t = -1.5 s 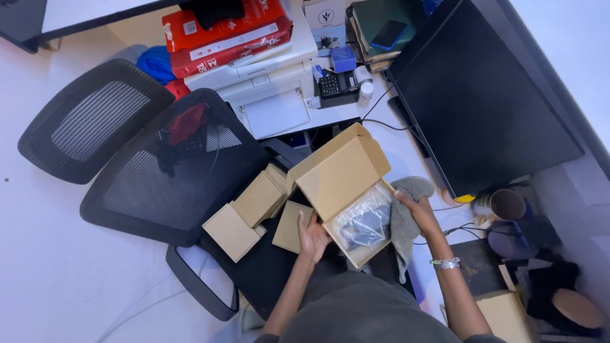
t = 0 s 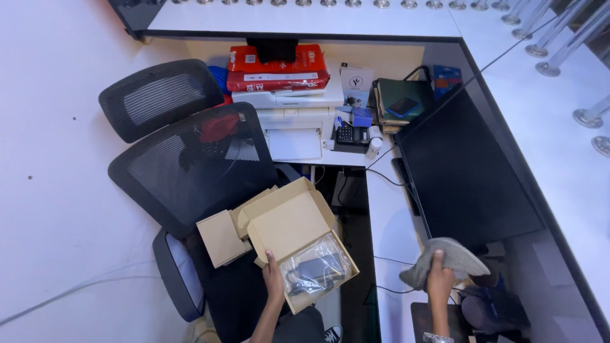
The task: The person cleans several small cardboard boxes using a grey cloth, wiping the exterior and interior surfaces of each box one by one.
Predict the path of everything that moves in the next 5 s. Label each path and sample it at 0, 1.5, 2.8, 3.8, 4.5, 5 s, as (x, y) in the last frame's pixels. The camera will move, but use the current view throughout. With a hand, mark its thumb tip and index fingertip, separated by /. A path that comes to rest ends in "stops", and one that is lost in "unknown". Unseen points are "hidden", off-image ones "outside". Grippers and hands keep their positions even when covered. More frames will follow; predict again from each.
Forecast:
open cardboard box with bagged adapter: (303, 250) (324, 266) (329, 280) (315, 274) (325, 259) (316, 262)
grey cloth: (446, 261) (345, 246) (375, 266) (358, 244) (308, 243) (340, 223)
left hand: (267, 251)/(275, 269) (300, 246)/(311, 254) (312, 258)/(308, 277) (287, 252)/(282, 268) (310, 261)/(303, 239) (311, 261)/(303, 245)
right hand: (440, 250)/(430, 267) (363, 234)/(375, 235) (366, 249)/(379, 242) (352, 240)/(361, 224) (290, 252)/(283, 237) (318, 218)/(319, 201)

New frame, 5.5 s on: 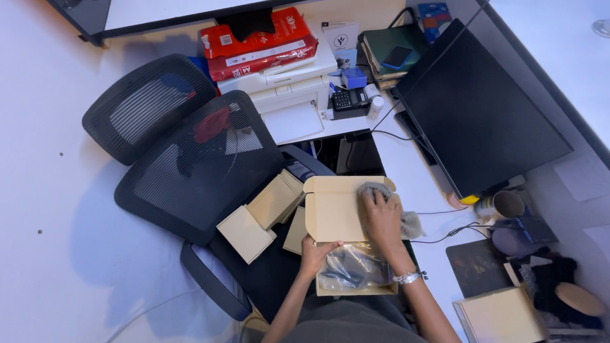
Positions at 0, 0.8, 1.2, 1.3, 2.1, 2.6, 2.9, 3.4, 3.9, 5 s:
open cardboard box with bagged adapter: (353, 238) (356, 253) (354, 251) (354, 249) (350, 247) (371, 252) (373, 247) (376, 245) (381, 246) (381, 243)
grey cloth: (389, 206) (367, 203) (353, 206) (371, 194) (378, 203) (356, 200) (392, 197) (397, 200) (403, 199) (412, 206)
left hand: (347, 243)/(329, 227) (348, 258)/(335, 239) (342, 253)/(333, 239) (342, 252)/(333, 240) (344, 252)/(328, 236) (359, 252)/(345, 233) (368, 248)/(355, 233) (369, 247)/(353, 229) (376, 248)/(357, 230) (377, 243)/(360, 226)
right hand: (372, 207)/(365, 192) (350, 211)/(343, 191) (336, 220)/(320, 212) (346, 201)/(339, 191) (365, 207)/(368, 187) (346, 209)/(343, 193) (381, 205)/(375, 193) (394, 211)/(382, 202) (400, 210)/(390, 198) (409, 215)/(400, 196)

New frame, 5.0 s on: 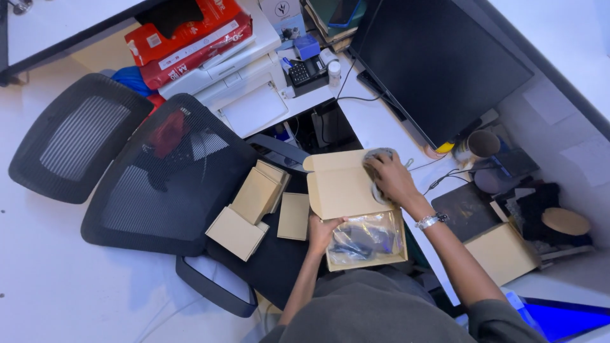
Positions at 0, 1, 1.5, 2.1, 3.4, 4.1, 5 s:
open cardboard box with bagged adapter: (356, 213) (353, 202) (365, 211) (356, 204) (342, 202) (343, 202) (358, 209)
grey cloth: (380, 170) (323, 203) (330, 180) (330, 170) (321, 166) (353, 152) (332, 191)
left hand: (351, 215)/(334, 201) (328, 204)/(322, 198) (356, 215)/(342, 199) (349, 208)/(334, 194) (340, 207)/(320, 196) (344, 212)/(322, 198) (343, 215)/(328, 196)
right hand: (379, 180)/(367, 162) (330, 223)/(316, 216) (328, 188)/(316, 176) (327, 179)/(313, 165) (314, 173)/(303, 160) (347, 163)/(339, 144) (337, 211)/(327, 213)

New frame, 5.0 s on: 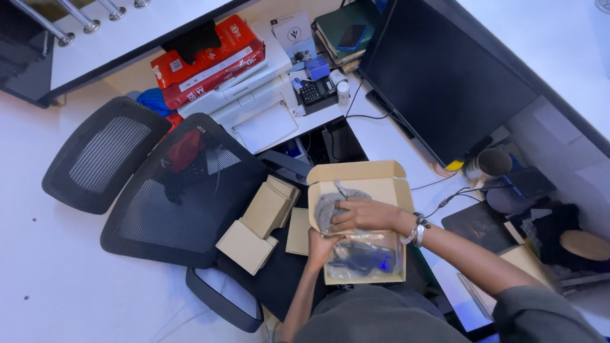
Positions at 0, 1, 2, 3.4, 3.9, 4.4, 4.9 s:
open cardboard box with bagged adapter: (362, 227) (369, 240) (371, 234) (363, 219) (359, 217) (361, 225) (370, 228)
grey cloth: (335, 208) (343, 183) (363, 168) (322, 210) (318, 212) (325, 197) (341, 186)
left hand: (347, 233)/(333, 213) (362, 240)/(344, 208) (363, 239)/(349, 213) (354, 225)/(336, 209) (350, 227)/(333, 212) (343, 231)/(331, 213) (361, 230)/(349, 217)
right hand: (340, 229)/(331, 230) (344, 201)/(332, 201) (362, 181)/(347, 180) (321, 218)/(306, 212) (317, 225)/(303, 217) (317, 205)/(308, 201) (335, 194)/(327, 188)

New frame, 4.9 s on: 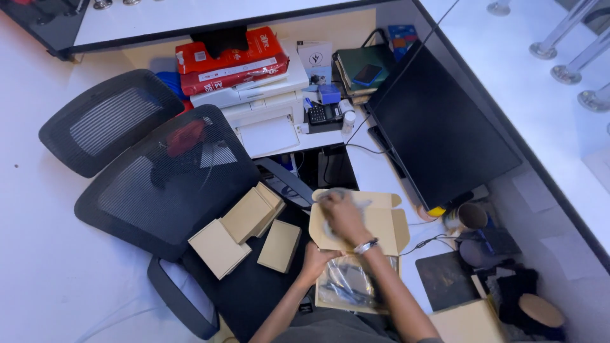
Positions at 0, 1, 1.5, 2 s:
open cardboard box with bagged adapter: (356, 252) (344, 239) (353, 250) (349, 243)
grey cloth: (336, 206) (337, 220) (332, 209) (357, 197)
right hand: (329, 212)/(322, 205) (328, 232)/(319, 225) (323, 217)/(316, 203) (351, 204)/(345, 186)

